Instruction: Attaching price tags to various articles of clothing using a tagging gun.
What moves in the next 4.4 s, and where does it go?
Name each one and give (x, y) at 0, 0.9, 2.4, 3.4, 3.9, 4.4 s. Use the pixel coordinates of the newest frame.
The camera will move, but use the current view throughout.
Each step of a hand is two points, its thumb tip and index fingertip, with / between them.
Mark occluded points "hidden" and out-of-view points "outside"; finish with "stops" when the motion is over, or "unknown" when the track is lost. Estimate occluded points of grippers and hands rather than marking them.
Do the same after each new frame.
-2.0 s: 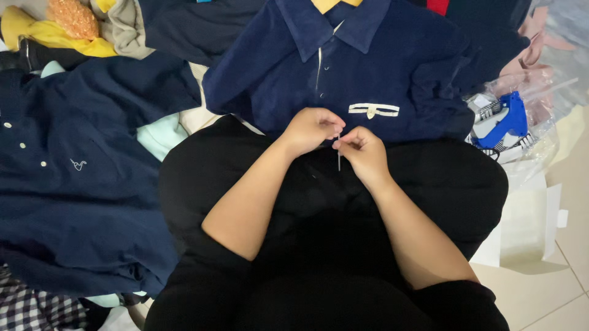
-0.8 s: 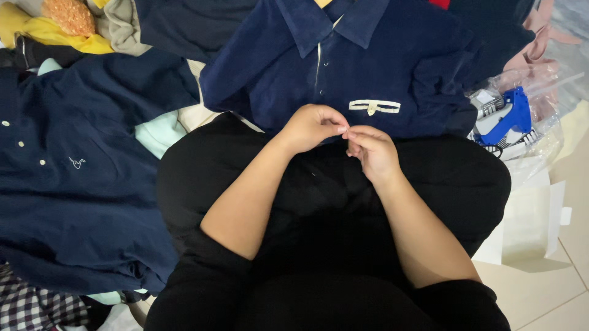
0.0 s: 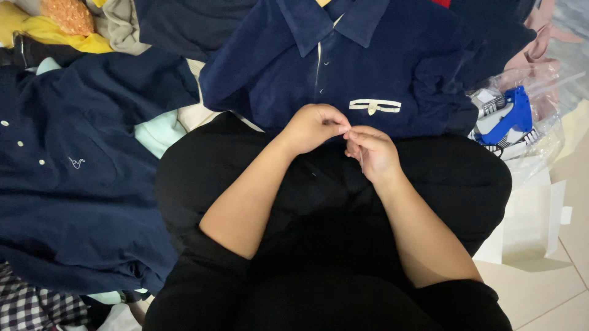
thin plastic fastener strip: (360, 153) (356, 147) (359, 150) (338, 140) (348, 136) (348, 136)
left hand: (348, 136)/(352, 131) (347, 137)/(350, 135) (348, 134)/(352, 131) (285, 66)/(273, 56) (289, 64)/(268, 58) (284, 65)/(273, 73)
right hand: (352, 139)/(348, 136) (348, 142)/(346, 142) (351, 139)/(350, 137) (343, 141)/(337, 131) (532, 107)/(546, 100) (550, 151)/(564, 139)

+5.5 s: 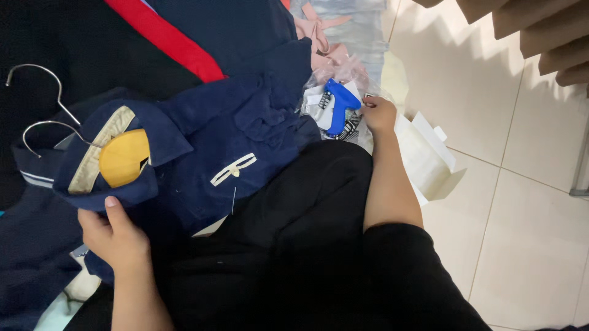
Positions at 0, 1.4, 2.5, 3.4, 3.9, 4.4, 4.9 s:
blue tagging gun: (340, 104) (340, 104) (335, 104) (236, 170) (236, 169) (235, 168) (230, 196)
black-and-white striped price tag: (368, 100) (192, 211) (192, 209) (173, 193) (174, 192) (174, 191) (192, 203)
left hand: (110, 206)/(102, 204) (212, 213)/(204, 222) (201, 214)/(205, 220) (175, 203)/(185, 196) (174, 203)/(185, 195) (177, 200)/(187, 194) (191, 203)/(192, 196)
right hand: (364, 115)/(364, 104) (198, 196)/(192, 209) (322, 118)/(350, 119) (230, 198)/(252, 189) (227, 194)/(251, 188) (224, 192)/(244, 185) (215, 216)/(208, 211)

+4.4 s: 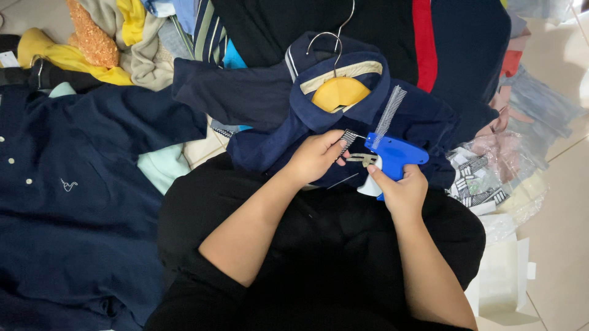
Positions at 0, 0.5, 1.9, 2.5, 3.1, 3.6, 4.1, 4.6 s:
navy polo with cream pocket trim on wooden hanger: (345, 127) (345, 127) (352, 159) (342, 154) (351, 160) stops
blue tagging gun: (392, 160) (376, 176) (424, 177) (386, 185) (385, 216) (379, 207) stops
black-and-white striped price tag: (346, 141) (350, 159) (376, 167) (346, 186) (345, 206) (342, 197) stops
left hand: (343, 149)/(352, 150) (354, 159)/(355, 154) (339, 164)/(343, 153) (325, 167)/(324, 168) (347, 172)/(346, 171) (349, 171)/(344, 174) stops
right hand: (374, 170)/(390, 177) (360, 181)/(353, 174) (427, 197)/(394, 153) (386, 199)/(357, 191) (391, 226)/(353, 198) (384, 212)/(352, 213) (379, 212)/(350, 211) (373, 214)/(347, 205)

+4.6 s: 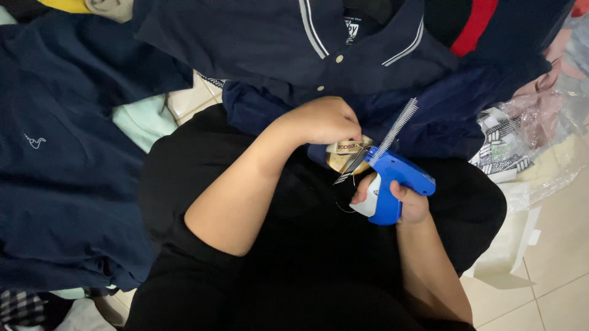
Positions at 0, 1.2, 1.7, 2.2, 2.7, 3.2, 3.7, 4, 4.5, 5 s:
navy polo with cream pocket trim on wooden hanger: (368, 124) (376, 117) (379, 115) (382, 114) (391, 125) (413, 144) (396, 151) (385, 135) (394, 144) (390, 165)
blue tagging gun: (394, 181) (392, 169) (394, 168) (396, 164) (454, 178) (535, 152) (522, 159) stops
black-and-white striped price tag: (352, 165) (354, 158) (355, 159) (358, 150) (369, 138) (371, 175) hidden hidden hidden (455, 148)
left hand: (365, 142)/(358, 144) (366, 147)/(373, 141) (368, 147)/(375, 140) (368, 132)/(370, 132) (351, 111)/(353, 104) (370, 197)/(358, 149) (337, 172)/(353, 158) (327, 182)/(345, 161) (358, 199)/(364, 179) (305, 155)/(213, 128)
right hand: (391, 188)/(359, 174) (386, 176)/(362, 165) (391, 170)/(370, 167) (397, 166)/(370, 163) (437, 185)/(421, 166) (523, 154)/(531, 152) (534, 168)/(535, 170) (534, 167)/(557, 167) (418, 167)/(422, 144) (488, 215)/(525, 199)

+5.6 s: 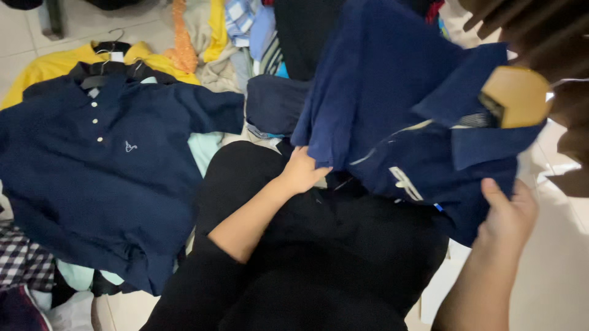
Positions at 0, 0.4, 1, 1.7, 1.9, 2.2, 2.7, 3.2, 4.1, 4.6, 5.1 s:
navy polo with cream pocket trim on wooden hanger: (405, 120) (397, 112) (220, 141) (143, 166) (136, 172) (165, 166) (276, 118) (112, 166) (107, 172) stops
navy polo with white-striped collar on black hanger: (276, 106) (276, 106) (276, 106) (276, 106) (276, 106) (276, 106) (276, 106) (276, 106) (354, 144) (349, 176) (349, 182)
black-and-white striped price tag: (474, 120) (499, 80) hidden hidden hidden hidden hidden hidden hidden hidden hidden
left hand: (332, 172)/(322, 170) (276, 180)/(296, 185) (14, 279)/(96, 254) (92, 276)/(71, 282) (136, 254)/(108, 251) (181, 219)/(179, 219) (212, 158)/(193, 149) (182, 219)/(185, 206) (301, 167)/(305, 160) (341, 220)/(341, 189) (332, 184)/(332, 187)
right hand: (486, 184)/(500, 173) (504, 151)/(529, 136) (267, 61)/(270, 45) (175, 44)/(178, 37) (217, 102)/(218, 99) (210, 169)/(206, 165) (295, 157)/(298, 151) (185, 170)/(187, 166) (419, 159)/(436, 152) (403, 219)/(401, 214) (367, 214)/(375, 201)

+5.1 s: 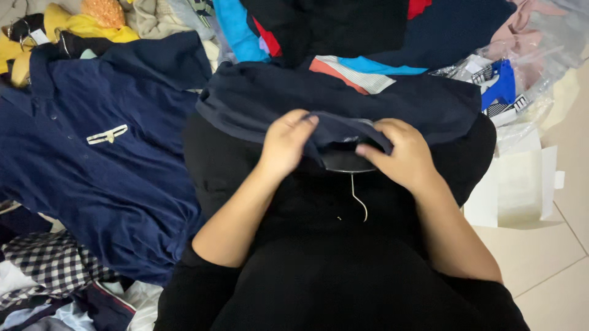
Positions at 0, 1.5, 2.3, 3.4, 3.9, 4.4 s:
navy polo with white-striped collar on black hanger: (341, 110) (319, 108) (305, 140) (357, 140) (384, 141) (377, 140)
left hand: (315, 126)/(318, 126) (280, 122)/(277, 110) (313, 163)/(305, 149) (333, 175)/(326, 170) (327, 172)/(318, 178) (316, 169)/(314, 171)
right hand: (366, 150)/(374, 130) (345, 161)/(341, 124) (351, 107)/(355, 121) (361, 132)/(362, 132) (530, 115)/(521, 106) (490, 117)/(497, 121)

